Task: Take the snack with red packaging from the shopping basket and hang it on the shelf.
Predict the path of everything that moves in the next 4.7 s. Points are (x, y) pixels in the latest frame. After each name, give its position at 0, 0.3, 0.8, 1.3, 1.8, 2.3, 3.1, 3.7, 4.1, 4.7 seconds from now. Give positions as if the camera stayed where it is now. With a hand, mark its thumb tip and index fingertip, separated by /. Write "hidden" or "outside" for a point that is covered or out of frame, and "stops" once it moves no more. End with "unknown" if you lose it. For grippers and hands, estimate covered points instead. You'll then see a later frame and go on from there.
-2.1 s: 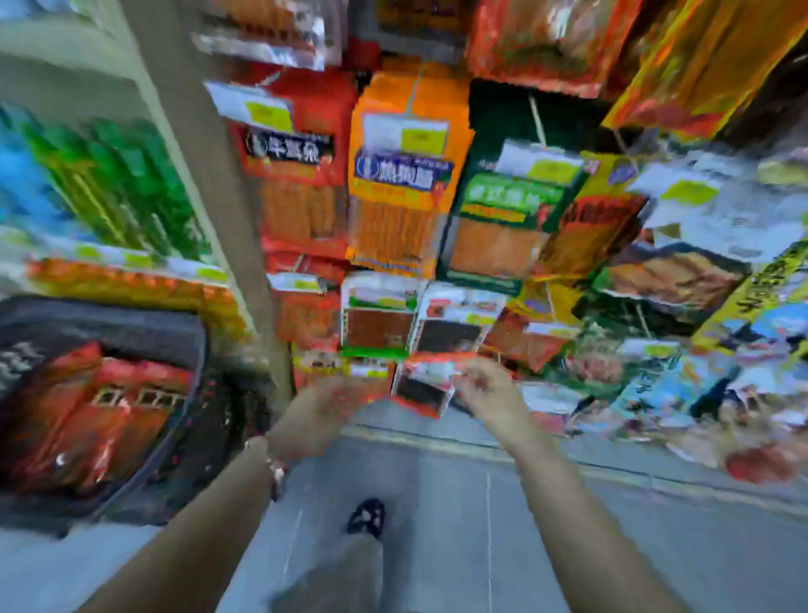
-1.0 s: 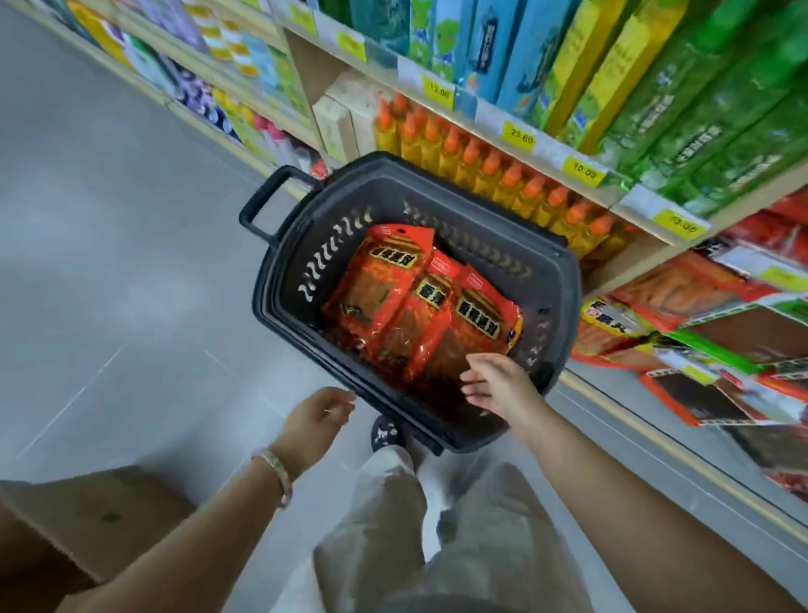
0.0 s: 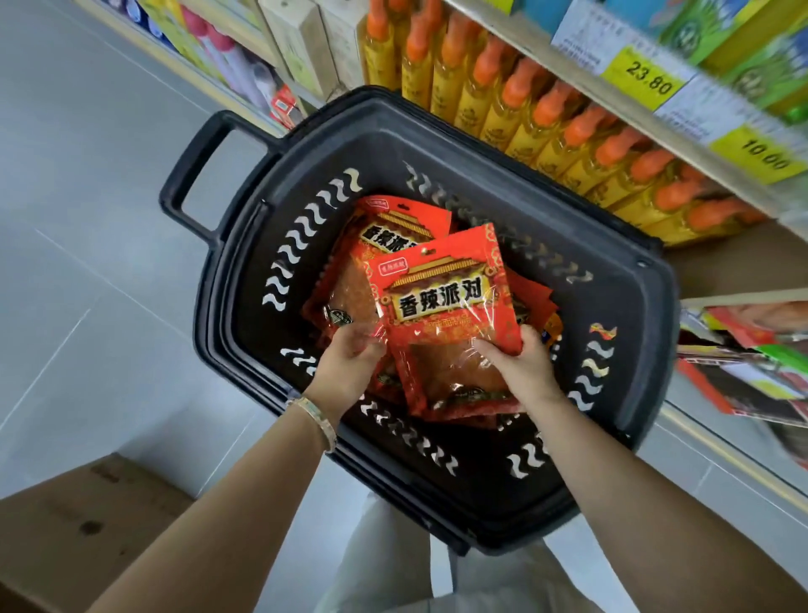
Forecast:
red snack packet: (448, 322) (442, 323) (401, 331) (385, 311) outside hidden hidden hidden hidden hidden
red snack packet: hidden hidden (486, 335) (504, 347) outside hidden hidden hidden hidden hidden
left hand: (383, 341)/(374, 326) (413, 327)/(405, 327) (381, 325)/(383, 323) (358, 287)/(368, 303) (793, 420)/(783, 457) unknown
right hand: (471, 340)/(489, 332) (472, 345)/(468, 328) (469, 338)/(527, 341) (515, 350)/(529, 337) outside unknown

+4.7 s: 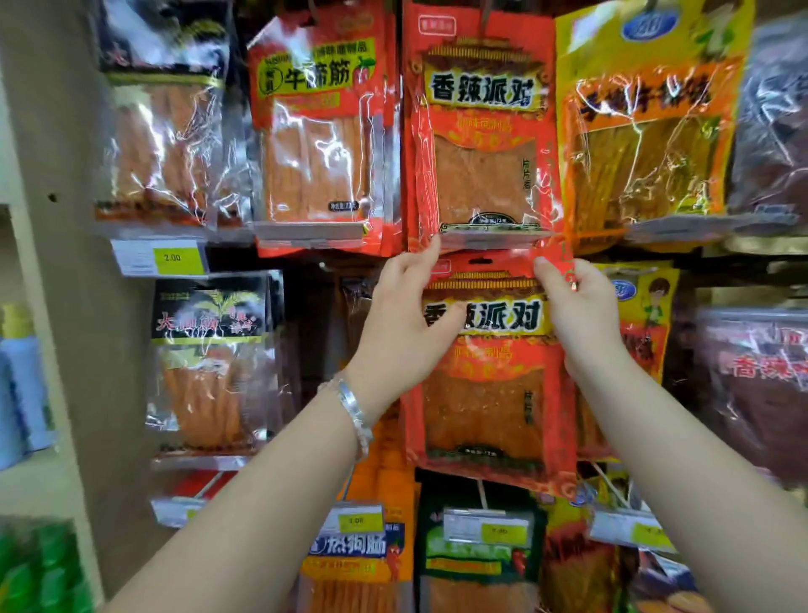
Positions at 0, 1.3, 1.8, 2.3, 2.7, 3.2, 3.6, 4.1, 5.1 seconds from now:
red snack packet: (486, 369) (461, 333) (463, 327) stops
left hand: (462, 302)/(437, 229) (441, 415)/(434, 370) outside unknown
right hand: (537, 255)/(531, 278) (477, 371)/(475, 335) outside unknown

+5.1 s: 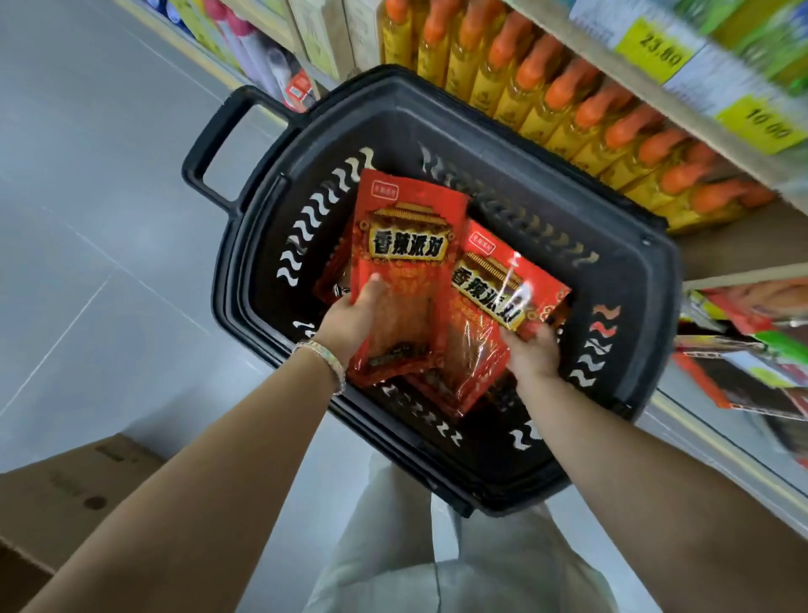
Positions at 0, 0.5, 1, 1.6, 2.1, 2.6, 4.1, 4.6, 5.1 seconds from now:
red snack packet: (404, 278) (589, 302) hidden hidden hidden hidden hidden hidden hidden
red snack packet: (486, 316) outside hidden hidden hidden hidden hidden hidden hidden
left hand: (376, 274)/(380, 294) (549, 280)/(548, 303) unknown
right hand: (500, 329)/(513, 324) (789, 409)/(793, 481) unknown

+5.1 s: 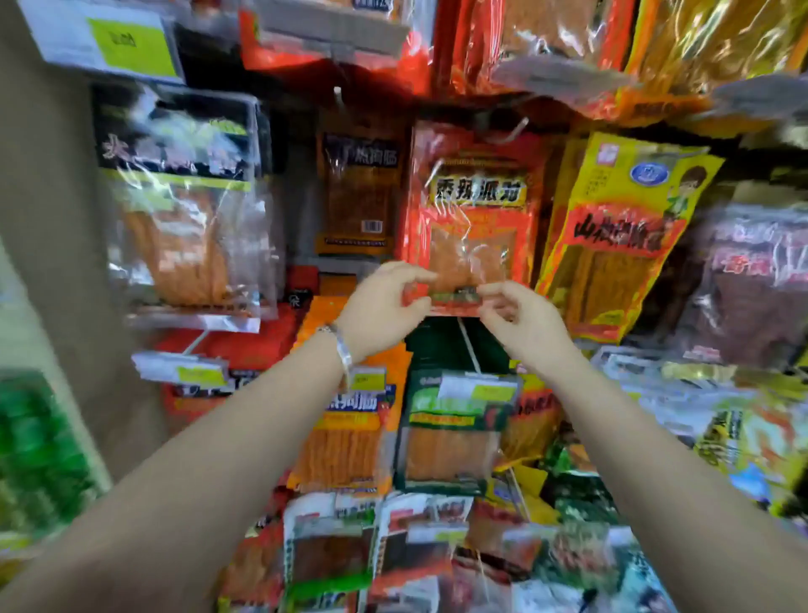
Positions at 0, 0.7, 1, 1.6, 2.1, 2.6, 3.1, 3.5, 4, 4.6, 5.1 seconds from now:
red snack packet: hidden outside outside outside outside outside outside outside outside (169, 511) (343, 288)
red snack packet: hidden outside outside outside outside outside outside outside outside (388, 600) (494, 278)
left hand: (423, 300)/(432, 277) outside outside outside outside outside outside outside outside (100, 368)/(160, 378) (300, 162)/(315, 199)
right hand: (481, 311)/(474, 294) outside outside outside outside outside outside outside outside (531, 385)/(506, 406) (593, 185)/(583, 202)

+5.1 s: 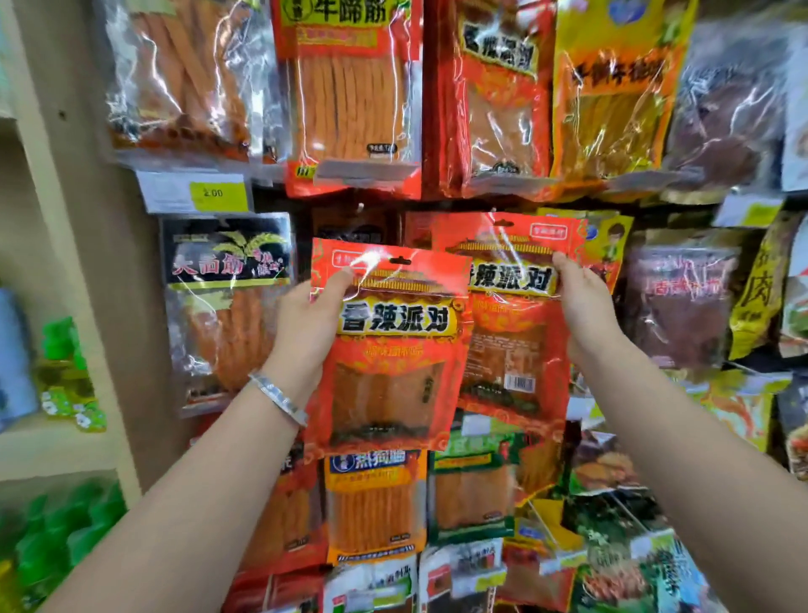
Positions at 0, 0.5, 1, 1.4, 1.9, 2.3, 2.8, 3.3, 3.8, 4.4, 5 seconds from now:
red snack packet: (388, 348) (427, 329) (478, 326) (525, 313) (507, 300) (507, 291) (490, 293) (462, 286) (448, 276) (457, 332) hidden
red snack packet: (508, 322) (528, 303) (547, 205) (547, 205) hidden hidden hidden hidden hidden hidden hidden
left hand: (354, 261)/(357, 284) (396, 252)/(404, 264) (450, 252)/(450, 264) (475, 235)/(464, 181) (476, 238)/(476, 179) (470, 236)/(481, 182) (461, 288)/(466, 239) (437, 352)/(443, 308) (434, 345)/(431, 306) outside unknown
right hand: (552, 249)/(545, 259) (527, 245)/(526, 254) (525, 250)/(513, 265) (540, 223)/(532, 241) (530, 217)/(520, 232) (538, 203)/(532, 220) (526, 237)/(545, 230) (486, 332)/(489, 283) (472, 313)/(468, 279) outside outside

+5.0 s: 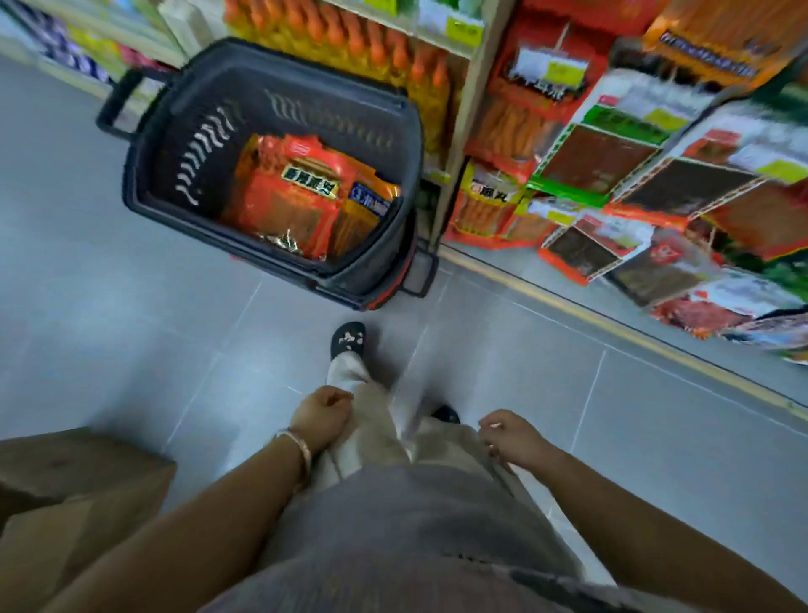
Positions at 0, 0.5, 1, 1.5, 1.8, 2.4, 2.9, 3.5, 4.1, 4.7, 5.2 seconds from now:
red snack packet: (297, 202) (297, 202) (300, 196) (315, 186) (256, 167) (219, 178) (214, 173) (253, 117) outside hidden hidden
red snack packet: hidden hidden hidden outside outside (210, 95) (200, 76) (218, 4) hidden hidden hidden
left hand: (347, 401)/(358, 403) (185, 276)/(198, 278) (195, 171)/(203, 170) (211, 176)/(216, 167) (216, 145)/(230, 176) (206, 170)/(204, 174) (194, 158)/(202, 172) (219, 82)/(245, 104) outside unknown
right hand: (483, 430)/(486, 439) (300, 242)/(293, 236) (301, 207)/(333, 226) (327, 194)/(341, 205) (284, 169)/(298, 174) (300, 195)/(346, 206) (327, 198)/(338, 202) (420, 149)/(410, 167) outside unknown

